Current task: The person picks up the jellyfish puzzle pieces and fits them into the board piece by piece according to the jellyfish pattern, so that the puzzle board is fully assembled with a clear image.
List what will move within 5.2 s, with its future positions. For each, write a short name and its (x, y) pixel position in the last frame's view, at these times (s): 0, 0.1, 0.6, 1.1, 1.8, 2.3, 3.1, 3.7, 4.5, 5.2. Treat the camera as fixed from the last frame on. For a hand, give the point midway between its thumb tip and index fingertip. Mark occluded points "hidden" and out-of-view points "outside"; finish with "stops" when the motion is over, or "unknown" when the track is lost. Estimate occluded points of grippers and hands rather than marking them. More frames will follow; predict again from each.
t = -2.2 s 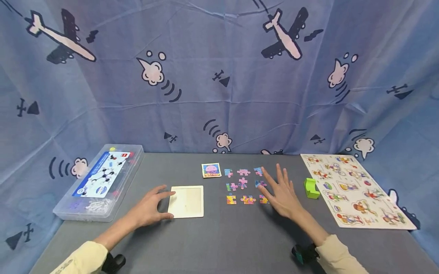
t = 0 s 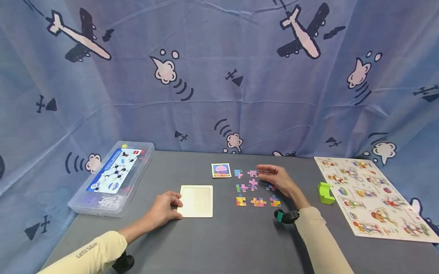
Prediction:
blue and pink corner jigsaw piece: (238, 174) (238, 174) (238, 174) (238, 174) (237, 173) (238, 173) (239, 172) (239, 175) (229, 187) (213, 188)
right hand: (265, 171) (264, 171) (257, 170) (250, 169) (248, 171) (248, 171) (250, 169) (251, 172) (240, 184) (225, 186)

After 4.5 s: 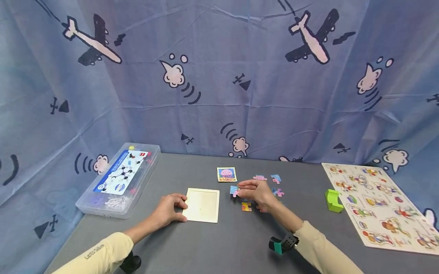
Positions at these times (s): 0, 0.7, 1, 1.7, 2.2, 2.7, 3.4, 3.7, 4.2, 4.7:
blue and pink corner jigsaw piece: (235, 191) (218, 192) (213, 192) (203, 194) (197, 194) stops
right hand: (246, 188) (230, 190) (225, 190) (214, 191) (209, 192) (207, 194) (206, 194) (205, 193) (207, 192) (223, 185)

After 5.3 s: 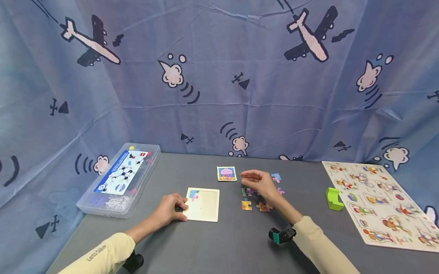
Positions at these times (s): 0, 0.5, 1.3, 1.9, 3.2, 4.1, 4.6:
pink edge jigsaw piece: (260, 177) (260, 177) (259, 178) (259, 177) (259, 176) (256, 177) (251, 182)
right hand: (249, 178) (265, 176) (271, 176) (270, 176) (271, 175) (268, 176) (263, 181)

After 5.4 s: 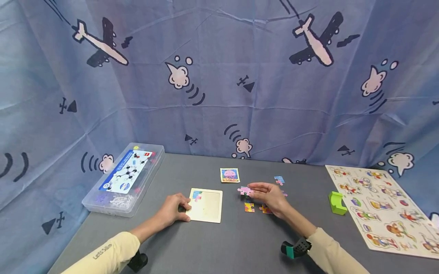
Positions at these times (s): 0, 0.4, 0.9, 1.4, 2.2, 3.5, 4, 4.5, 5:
pink edge jigsaw piece: (245, 190) (237, 191) (228, 192) (218, 195) (208, 194) stops
right hand: (257, 189) (248, 190) (239, 191) (229, 194) (218, 194) (216, 194) (217, 194) (218, 194) (223, 190)

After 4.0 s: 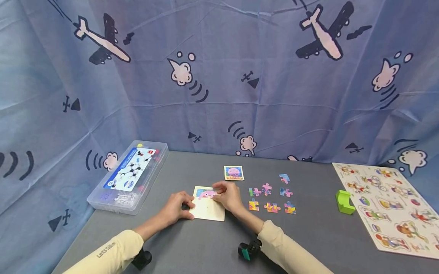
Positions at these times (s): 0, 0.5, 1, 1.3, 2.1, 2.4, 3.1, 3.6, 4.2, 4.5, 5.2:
right hand: (221, 192) (222, 192) (227, 188) (234, 185) (266, 177) (279, 175) (297, 177) (294, 177) (293, 178) (294, 177) (298, 178)

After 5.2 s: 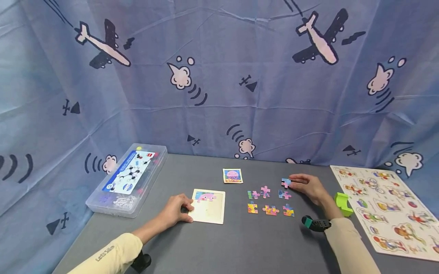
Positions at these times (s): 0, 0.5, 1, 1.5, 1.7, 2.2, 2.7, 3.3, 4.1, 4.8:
blue and pink corner jigsaw piece: (286, 183) (287, 183) (285, 184) (277, 186) (273, 186) (262, 188) (251, 190) (237, 193) (223, 195) (219, 197)
right hand: (296, 180) (296, 180) (294, 181) (287, 184) (283, 184) (273, 186) (262, 188) (248, 191) (234, 194) (230, 195)

